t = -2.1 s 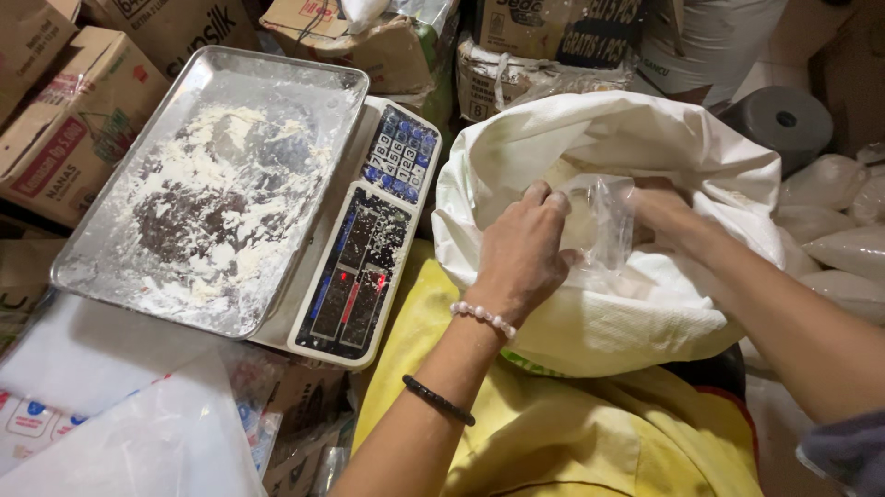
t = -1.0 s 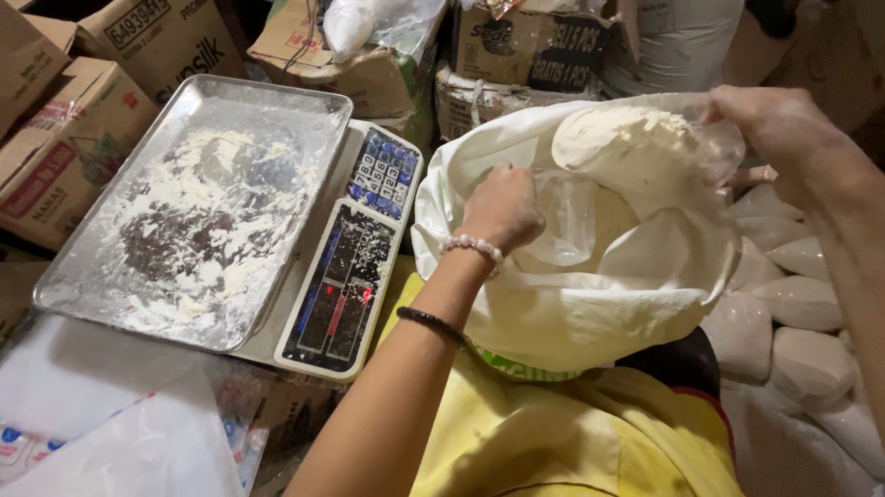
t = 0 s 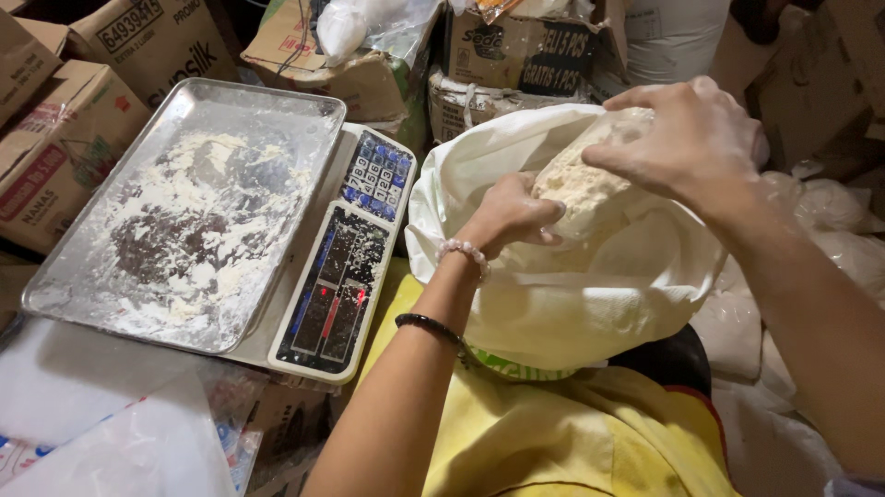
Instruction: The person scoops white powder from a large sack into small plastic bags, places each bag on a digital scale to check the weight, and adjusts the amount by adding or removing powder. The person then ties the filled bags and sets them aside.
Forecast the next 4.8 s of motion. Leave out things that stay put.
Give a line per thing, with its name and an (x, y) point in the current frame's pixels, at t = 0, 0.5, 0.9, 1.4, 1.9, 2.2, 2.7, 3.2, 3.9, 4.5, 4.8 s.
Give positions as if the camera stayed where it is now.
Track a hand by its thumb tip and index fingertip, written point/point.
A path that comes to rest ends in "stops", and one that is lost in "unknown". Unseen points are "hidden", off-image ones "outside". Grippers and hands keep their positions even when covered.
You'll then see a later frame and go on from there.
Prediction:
small clear plastic bag: (564, 243) (555, 242) (553, 242) (538, 225) (534, 219) (531, 220) (544, 213) stops
clear plastic scoop: (597, 168) (579, 150) (563, 137) (582, 136) (628, 164) hidden hidden hidden hidden hidden hidden
left hand: (560, 208)/(555, 198) (558, 203)/(562, 172) (545, 203)/(545, 173) (521, 214)/(515, 174) (512, 218)/(502, 175) (511, 217)/(505, 176) (518, 209)/(509, 167) (504, 225)/(501, 175) stops
right hand: (595, 158)/(615, 109) (566, 175)/(580, 102) (545, 198)/(540, 110) (563, 185)/(587, 103) (605, 213)/(614, 169) (553, 196)/(561, 204) (570, 170)/(585, 176) (575, 252)/(596, 199) (559, 220)/(571, 175) (536, 232)/(538, 197) (559, 213)/(570, 191)

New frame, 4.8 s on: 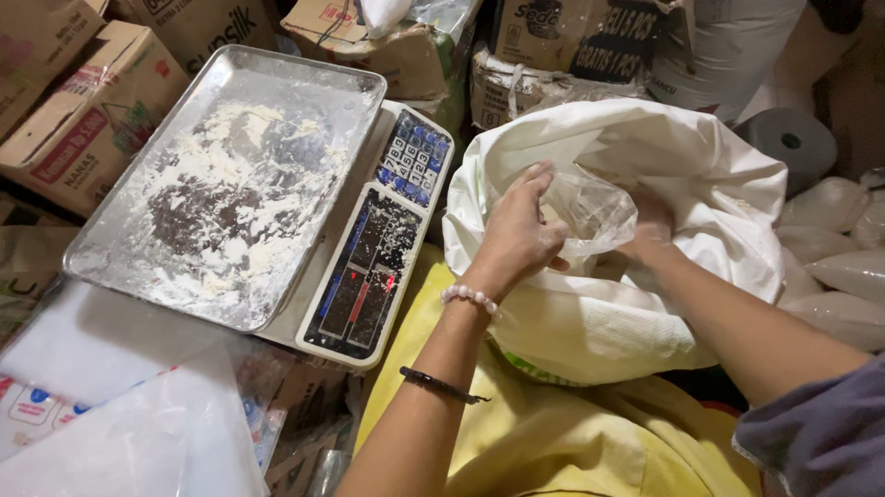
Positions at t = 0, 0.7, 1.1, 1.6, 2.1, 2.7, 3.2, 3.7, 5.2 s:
small clear plastic bag: (588, 215) (591, 215) (598, 224) (601, 222) (607, 236) (597, 244) (590, 234) (585, 222) (573, 225)
clear plastic scoop: hidden hidden (624, 175) (674, 170) (680, 151) (641, 156) (638, 122) (699, 124) hidden
left hand: (551, 231)/(551, 170) (557, 233)/(557, 174) (558, 240)/(563, 175) (564, 228)/(567, 174) (571, 220)/(578, 159) (578, 218)/(580, 166) (563, 228)/(560, 175) (557, 227)/(557, 176) (548, 237)/(545, 179)
right hand: (599, 215)/(611, 192) (647, 195)/(644, 189) (670, 158)/(652, 187) (748, 143)/(726, 167) (748, 112)/(770, 75) (629, 178)/(673, 76) (617, 168)/(653, 49) (670, 176)/(727, 86) (578, 212)/(601, 206)

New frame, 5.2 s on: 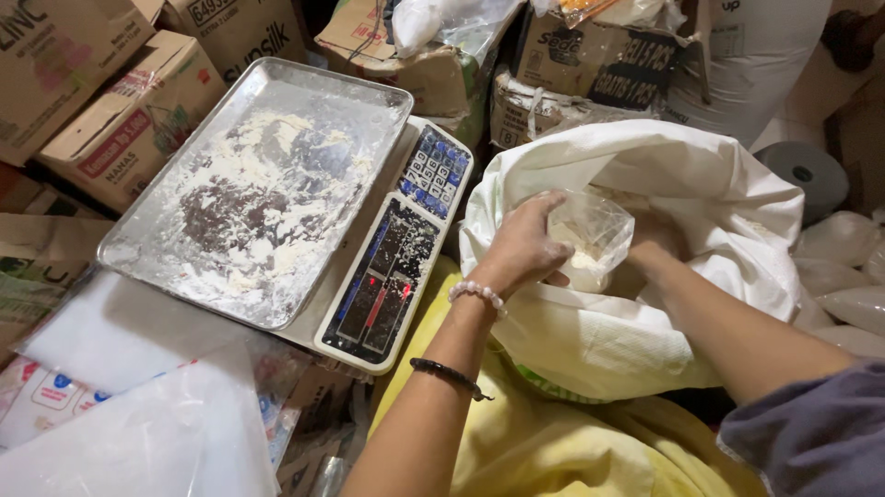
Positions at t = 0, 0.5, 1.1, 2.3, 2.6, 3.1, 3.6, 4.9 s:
small clear plastic bag: (589, 240) (591, 244) (595, 248) (594, 260) (592, 254) (598, 245) (599, 243) (613, 234)
clear plastic scoop: hidden hidden (639, 193) (653, 179) (676, 163) (696, 209) hidden hidden
left hand: (565, 251)/(562, 195) (566, 250)/(566, 198) (565, 247)/(565, 194) (573, 240)/(569, 202) (567, 242)/(572, 197) (569, 244)/(570, 195) (567, 246)/(572, 196) (610, 214)/(604, 183)
right hand: (590, 230)/(613, 225) (644, 196)/(638, 219) (697, 187)/(717, 189) (655, 232)/(681, 122) (675, 225)/(718, 118) (644, 258)/(667, 198) (677, 230)/(703, 228) (669, 192)/(648, 198)

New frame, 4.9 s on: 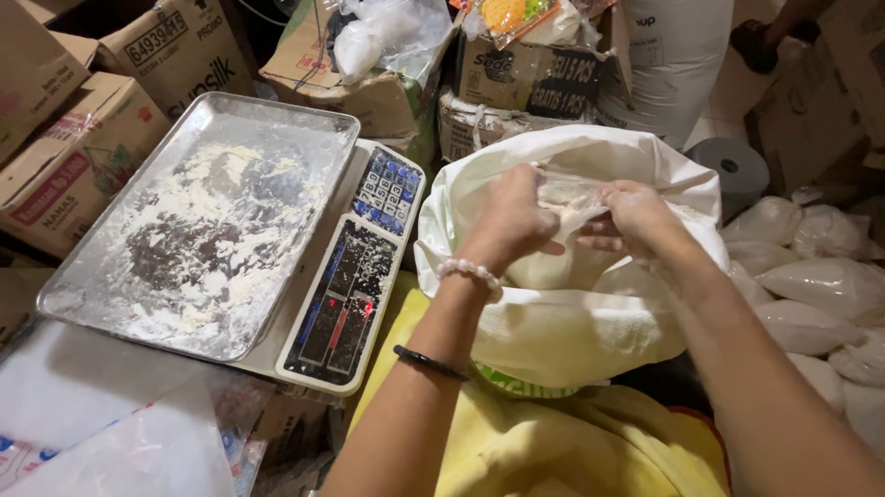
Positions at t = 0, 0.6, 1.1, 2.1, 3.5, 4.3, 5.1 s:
small clear plastic bag: (556, 235) (541, 236) (547, 235) (556, 206) (551, 188) (388, 159) (101, 139)
left hand: (547, 217)/(540, 188) (526, 202)/(527, 212) (533, 187)/(528, 192) (538, 141)/(531, 153) (550, 49)/(528, 80) outside/(280, 24) outside
right hand: (602, 191)/(586, 198) (596, 176)/(590, 177) (591, 148)/(598, 152) (610, 107)/(593, 130) outside/(614, 29) outside outside

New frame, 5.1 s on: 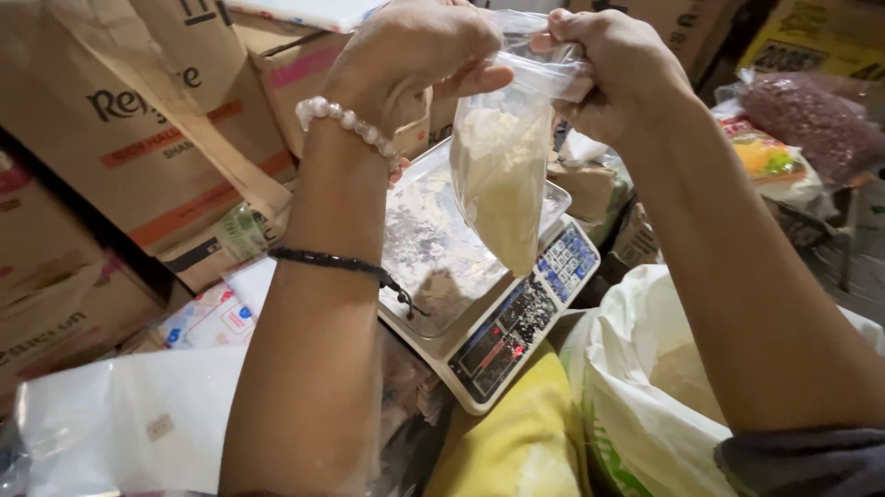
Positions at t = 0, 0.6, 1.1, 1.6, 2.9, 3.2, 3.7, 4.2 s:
small clear plastic bag: (505, 159) (435, 175) (431, 185) (434, 187) (431, 200) (435, 197) (443, 195) hidden
left hand: (490, 40)/(467, 55) (414, 98)/(415, 107) (412, 117)/(414, 120) (421, 110)/(421, 114) (407, 133)/(408, 125) (411, 115)/(420, 105) (417, 98)/(422, 85) (472, 97)/(483, 77)
right hand: (562, 8)/(552, 27) (456, 65)/(450, 76) (456, 85)/(449, 100) (462, 82)/(454, 95) (440, 160)/(436, 119) (440, 121)/(433, 110) (455, 105)/(445, 95) (495, 99)/(499, 87)

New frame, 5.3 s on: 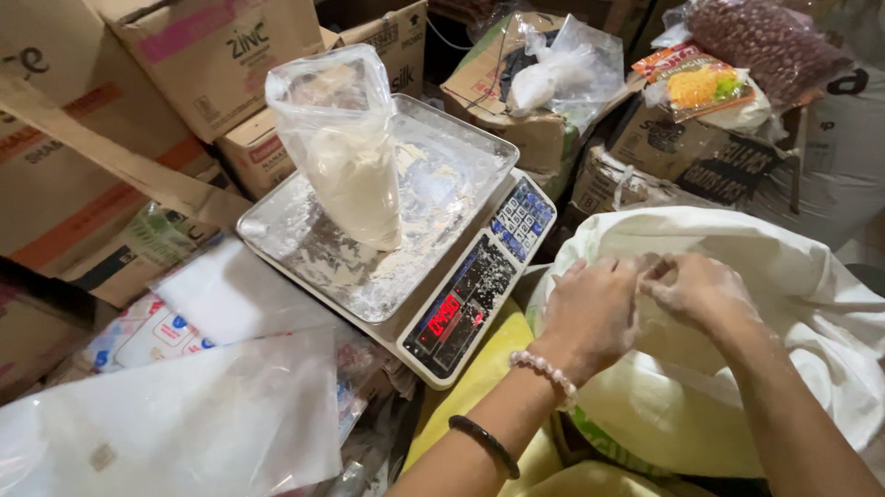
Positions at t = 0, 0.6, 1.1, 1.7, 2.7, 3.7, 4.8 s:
clear plastic scoop: hidden hidden hidden hidden (693, 305) (686, 258) (523, 139)
left hand: (630, 308)/(632, 286) (621, 330)/(626, 326) (637, 335)/(636, 336) (622, 329)/(624, 323) (624, 258)/(642, 232) (573, 223)/(594, 198) (420, 201)/(448, 163)
right hand: (640, 287)/(654, 276) (633, 331)/(660, 330) (663, 306)/(684, 288) (646, 333)/(686, 295) (747, 285)/(747, 302) (750, 228)/(731, 242) (567, 110)/(573, 118)

